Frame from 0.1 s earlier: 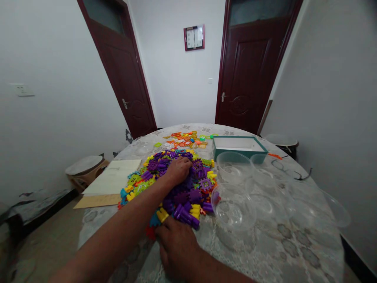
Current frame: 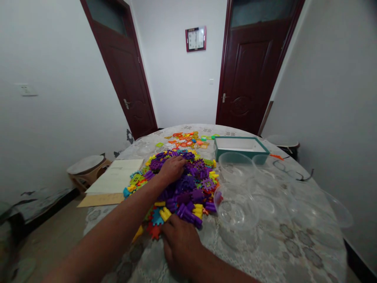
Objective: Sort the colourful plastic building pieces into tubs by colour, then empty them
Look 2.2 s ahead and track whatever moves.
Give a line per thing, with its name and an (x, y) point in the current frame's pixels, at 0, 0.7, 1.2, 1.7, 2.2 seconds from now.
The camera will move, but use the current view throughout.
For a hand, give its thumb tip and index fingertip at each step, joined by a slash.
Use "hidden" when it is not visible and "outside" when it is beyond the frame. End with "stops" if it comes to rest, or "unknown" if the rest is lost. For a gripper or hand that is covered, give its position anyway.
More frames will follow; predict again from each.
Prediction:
left hand: (182, 168)/(186, 167) (148, 188)/(158, 180) (160, 199)/(163, 187) (169, 187)/(170, 179) (162, 194)/(165, 184)
right hand: (167, 244)/(161, 235) (179, 221)/(171, 218) (180, 222)/(171, 216) (179, 225)/(170, 218) (179, 225)/(169, 217)

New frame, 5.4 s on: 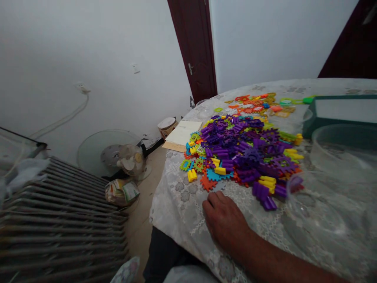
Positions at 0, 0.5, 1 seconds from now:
right hand: (211, 211)/(207, 215) (206, 211)/(202, 210) (236, 147)/(228, 141)

